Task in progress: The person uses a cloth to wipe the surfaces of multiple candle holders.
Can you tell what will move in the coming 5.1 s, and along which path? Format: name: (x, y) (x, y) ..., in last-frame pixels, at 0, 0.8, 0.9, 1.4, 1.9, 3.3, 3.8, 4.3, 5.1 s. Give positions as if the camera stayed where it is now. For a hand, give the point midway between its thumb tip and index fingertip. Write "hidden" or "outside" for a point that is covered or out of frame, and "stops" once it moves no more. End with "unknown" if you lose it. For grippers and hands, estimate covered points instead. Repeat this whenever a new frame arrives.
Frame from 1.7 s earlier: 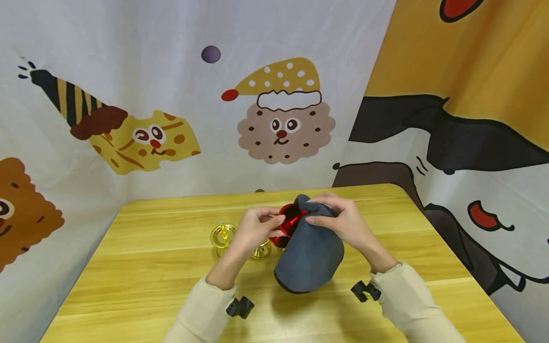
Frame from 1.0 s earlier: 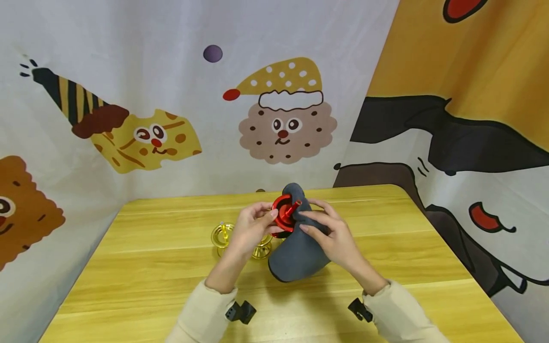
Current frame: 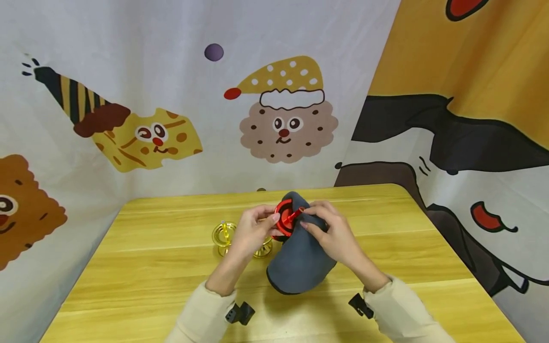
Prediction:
red metallic candle holder: (286, 219) (285, 220) (286, 221) (284, 235) (283, 223) (289, 233) (290, 230) (288, 222) (277, 222)
dark gray cloth: (303, 252) (302, 250) (306, 251) (310, 258) (303, 254) (311, 252) (307, 257) (302, 252) (312, 242)
left hand: (284, 214) (283, 216) (284, 217) (287, 224) (280, 223) (288, 224) (290, 227) (286, 224) (269, 210)
right hand: (303, 222) (302, 223) (303, 224) (301, 231) (299, 225) (304, 224) (305, 228) (304, 225) (314, 217)

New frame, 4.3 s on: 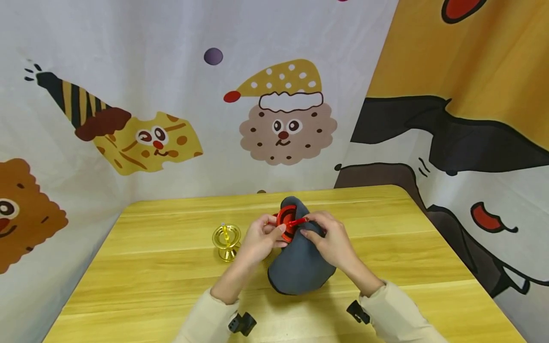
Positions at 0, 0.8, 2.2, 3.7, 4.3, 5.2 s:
dark gray cloth: (302, 253) (311, 244) (309, 263) (311, 266) (309, 265) (312, 262)
left hand: (286, 225) (268, 211) (290, 230) (291, 234) (290, 232) (290, 236)
right hand: (303, 227) (313, 219) (307, 228) (306, 233) stops

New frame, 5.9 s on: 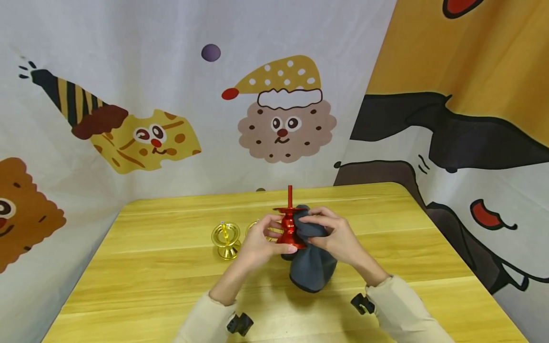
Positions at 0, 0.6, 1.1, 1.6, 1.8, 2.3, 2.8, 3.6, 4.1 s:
red metallic candle holder: (289, 225) (290, 224) (289, 222) (287, 223) (290, 221) (286, 224) (287, 222) (289, 231) (278, 230)
left hand: (293, 233) (290, 232) (288, 228) (293, 227) (290, 227) (290, 227) (291, 228) (280, 217) (267, 214)

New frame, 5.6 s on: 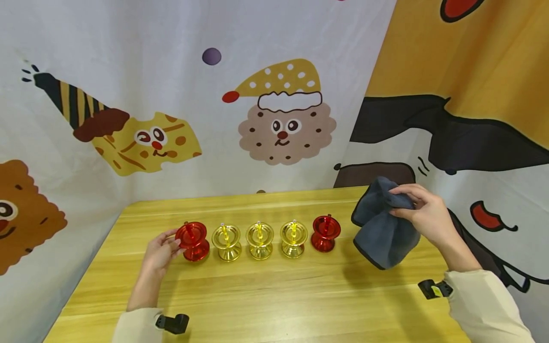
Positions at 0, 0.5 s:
dark gray cloth: (386, 224) (378, 247)
right hand: (391, 202) (375, 222)

